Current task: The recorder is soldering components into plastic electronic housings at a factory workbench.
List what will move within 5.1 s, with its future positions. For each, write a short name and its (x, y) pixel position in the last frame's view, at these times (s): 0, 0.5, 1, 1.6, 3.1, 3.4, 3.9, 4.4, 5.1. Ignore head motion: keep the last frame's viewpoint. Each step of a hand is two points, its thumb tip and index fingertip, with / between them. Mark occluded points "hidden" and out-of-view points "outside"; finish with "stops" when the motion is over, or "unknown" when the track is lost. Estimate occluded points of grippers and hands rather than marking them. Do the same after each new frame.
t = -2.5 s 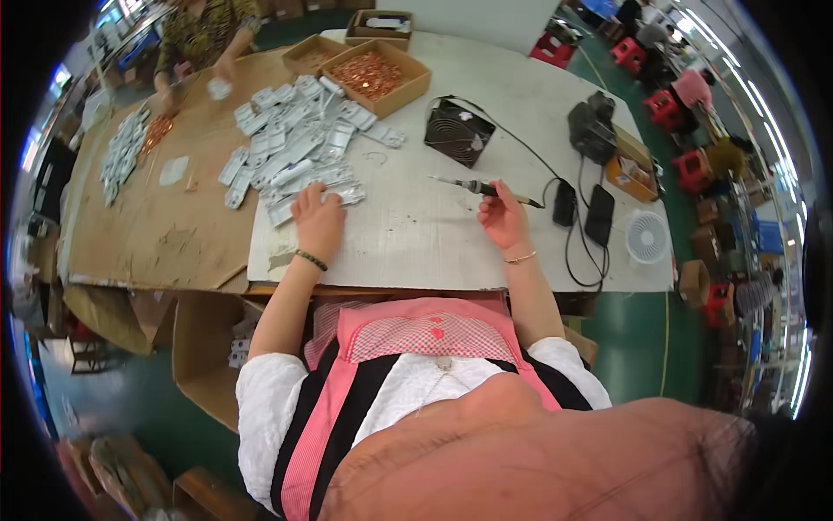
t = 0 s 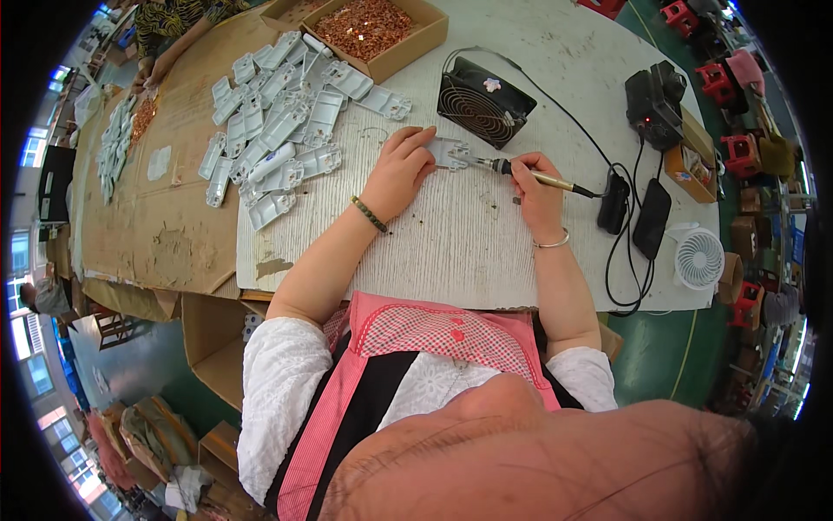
white plastic housing: (445, 154) (443, 156) (452, 175) stops
white plastic housing: (385, 103) (385, 103) (388, 113) (440, 152) (446, 158) (411, 135) (403, 143) (403, 143) (444, 156)
white plastic housing: hidden hidden hidden hidden hidden hidden (363, 111) (370, 132) (410, 134)
left hand: (431, 169)/(427, 162) (431, 170)/(428, 161) (372, 125)/(372, 120) (419, 173)/(422, 166) (419, 175)/(421, 170) (380, 118)/(381, 98) (377, 139)/(368, 114) (359, 163)/(356, 150) (414, 176)/(421, 170)
right hand: (515, 163)/(514, 167) (518, 161)/(516, 165) (531, 156)/(527, 160) (525, 159)/(520, 163) (514, 165)/(513, 168) (530, 159)/(527, 163) (531, 158)/(526, 160) (533, 158)/(527, 160) (522, 160)/(519, 164)

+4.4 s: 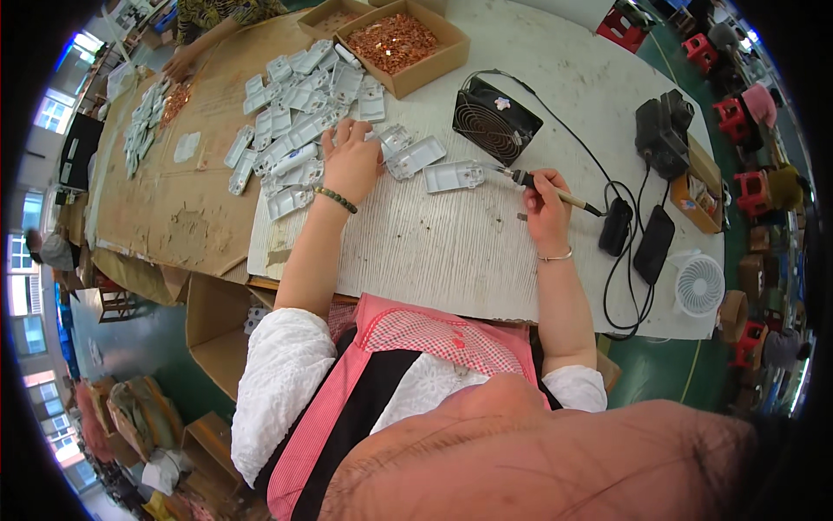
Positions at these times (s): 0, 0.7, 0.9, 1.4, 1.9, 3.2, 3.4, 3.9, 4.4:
white plastic housing: (416, 158) (454, 166) (452, 166) (452, 167) (452, 168) (459, 199) stops
white plastic housing: hidden hidden hidden hidden hidden (424, 153) (445, 171) stops
white plastic housing: (389, 142) (426, 146) stops
left hand: (376, 170)/(374, 157) (426, 186)/(433, 181) (427, 187)/(434, 181) (427, 187)/(434, 182) (428, 187)/(434, 184) (410, 145)/(401, 131) (432, 163)/(420, 150) stops
right hand: (540, 177)/(534, 179) (529, 178)/(526, 182) (524, 180)/(523, 184) (522, 180)/(521, 183) (521, 182)/(520, 185) (540, 177)/(536, 179) (533, 178)/(531, 182) (525, 181)/(524, 185) (524, 182)/(523, 184)

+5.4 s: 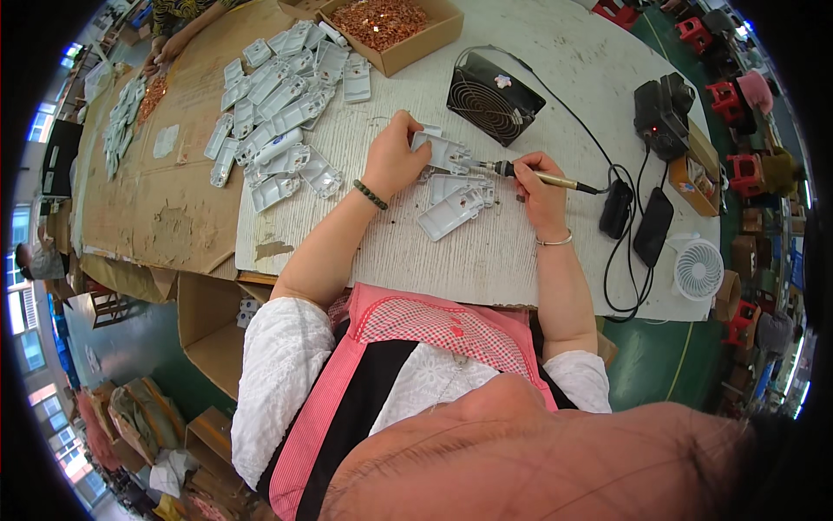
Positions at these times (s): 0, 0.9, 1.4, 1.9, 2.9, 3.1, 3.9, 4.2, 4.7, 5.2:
soldering iron: (531, 175) (547, 168) (538, 169) (535, 169) (542, 168) (543, 170) (541, 169) (534, 171) stops
white plastic housing: (441, 154) (472, 217) stops
white plastic housing: (357, 79) (364, 86) (447, 143) (453, 145) (454, 155) (463, 169) stops
white plastic housing: hidden hidden (338, 68) (338, 68) (338, 68) (338, 68) (440, 148) (447, 155) stops
left hand: (427, 145)/(414, 132) (382, 107)/(367, 101) (424, 154)/(428, 151) (428, 157)/(433, 153) (432, 164)/(436, 159) (403, 143)/(409, 129) (425, 160)/(426, 155) (434, 172)/(435, 167) (436, 172)/(433, 167) (436, 172)/(428, 164)
right hand: (518, 166)/(516, 168) (542, 158)/(539, 159) (532, 157)/(529, 160) (524, 158)/(523, 163) (532, 158)/(529, 161) (538, 158)/(535, 162) (536, 159)/(533, 162) (528, 161)/(525, 164) (523, 162)/(521, 166) (519, 164)/(518, 167)

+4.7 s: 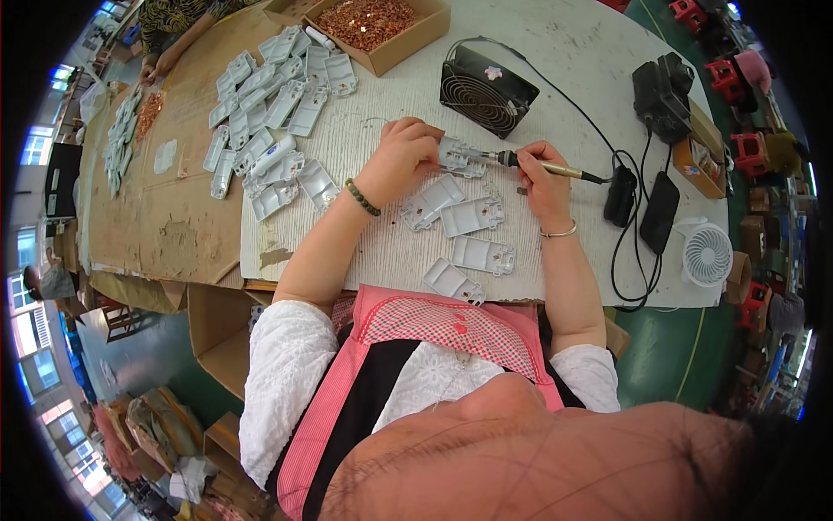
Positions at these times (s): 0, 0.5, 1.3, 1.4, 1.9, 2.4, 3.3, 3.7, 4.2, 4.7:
soldering iron: (532, 163) (529, 164) (546, 160) (546, 160) (550, 156) (533, 163) (524, 163) (553, 163) (543, 155) (542, 153)
white plastic housing: (341, 73) (341, 73) (371, 105) (381, 109) (416, 123) (444, 155) (445, 156) (441, 167) hidden hidden
white plastic housing: hidden hidden hidden hidden hidden hidden hidden hidden (305, 170) (329, 134)
left hand: (434, 169)/(431, 164) (434, 169)/(426, 162) (372, 130)/(385, 107) (366, 128)/(377, 110) (408, 138)/(401, 132) (430, 173)/(420, 165) (428, 171)/(419, 164) (439, 180)/(433, 166) (310, 196)/(316, 152) (336, 133)/(333, 117)
right hand: (522, 154)/(521, 157) (518, 156)/(517, 159) (540, 150)/(537, 153) (539, 150)/(537, 152) (543, 149)/(540, 151) (524, 154)/(524, 157) (518, 156)/(517, 161) (543, 152)/(543, 153) (531, 143)/(530, 148) (526, 139)/(524, 144)

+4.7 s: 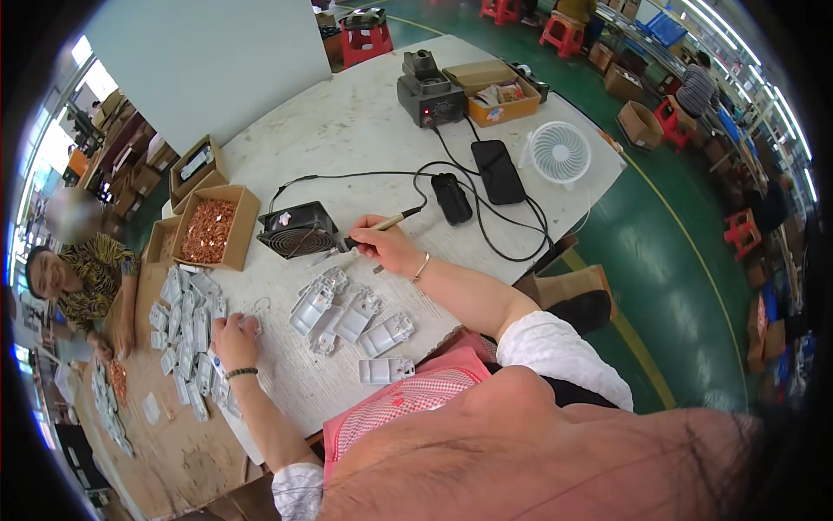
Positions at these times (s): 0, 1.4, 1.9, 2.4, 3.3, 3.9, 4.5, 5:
soldering iron: (372, 231) (371, 235) (372, 238) (369, 248) (369, 247) (372, 238) stops
white plastic housing: (243, 331) (240, 300) (301, 304) (302, 304) (306, 302) (322, 326) stops
white plastic housing: hidden hidden (244, 352) (244, 352) (244, 352) (248, 346) (259, 311) (269, 294)
left hand: (248, 327)/(238, 317) (243, 308)/(240, 300) (297, 300)/(295, 294) (300, 300)/(299, 294) (301, 298)/(300, 293) (243, 337)/(240, 329) (248, 320)/(243, 311) (253, 301)/(254, 296)

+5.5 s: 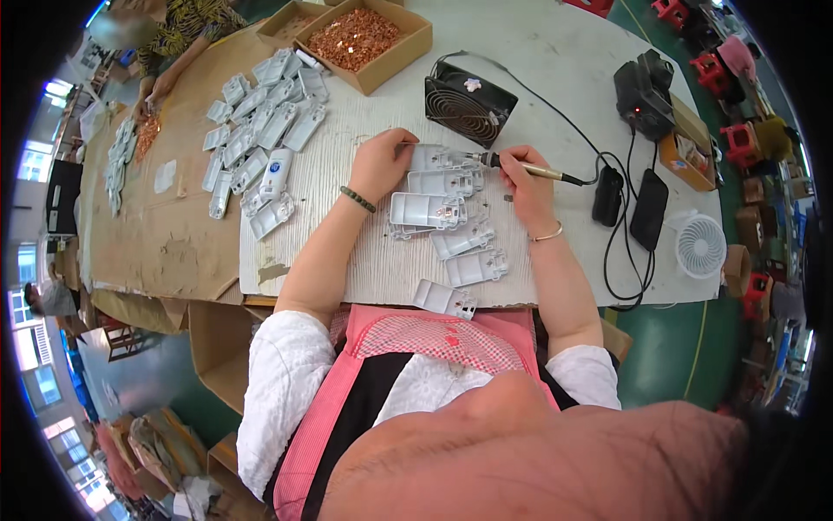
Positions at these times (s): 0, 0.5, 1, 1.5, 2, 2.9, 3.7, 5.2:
soldering iron: (515, 165) (512, 166) (522, 165) (513, 169) (515, 169) (539, 154) (545, 154) (552, 151)
white plastic housing: (433, 158) (430, 157) (433, 155) (434, 154) (426, 152) (412, 149) hidden hidden
white plastic housing: (271, 216) (271, 216) (271, 216) (271, 216) (271, 216) (285, 173) (314, 178) (314, 178)
white housing with blue logo: (276, 171) (276, 171) (276, 171) (276, 171) (276, 171) (297, 135) (352, 133) (352, 133)
right hand: (504, 157)/(503, 160) (502, 158)/(501, 161) (515, 155)/(512, 158) (501, 163)/(501, 164) (504, 162)/(503, 163) (531, 143)/(530, 142) (544, 143)/(540, 145) (553, 142)/(548, 143)

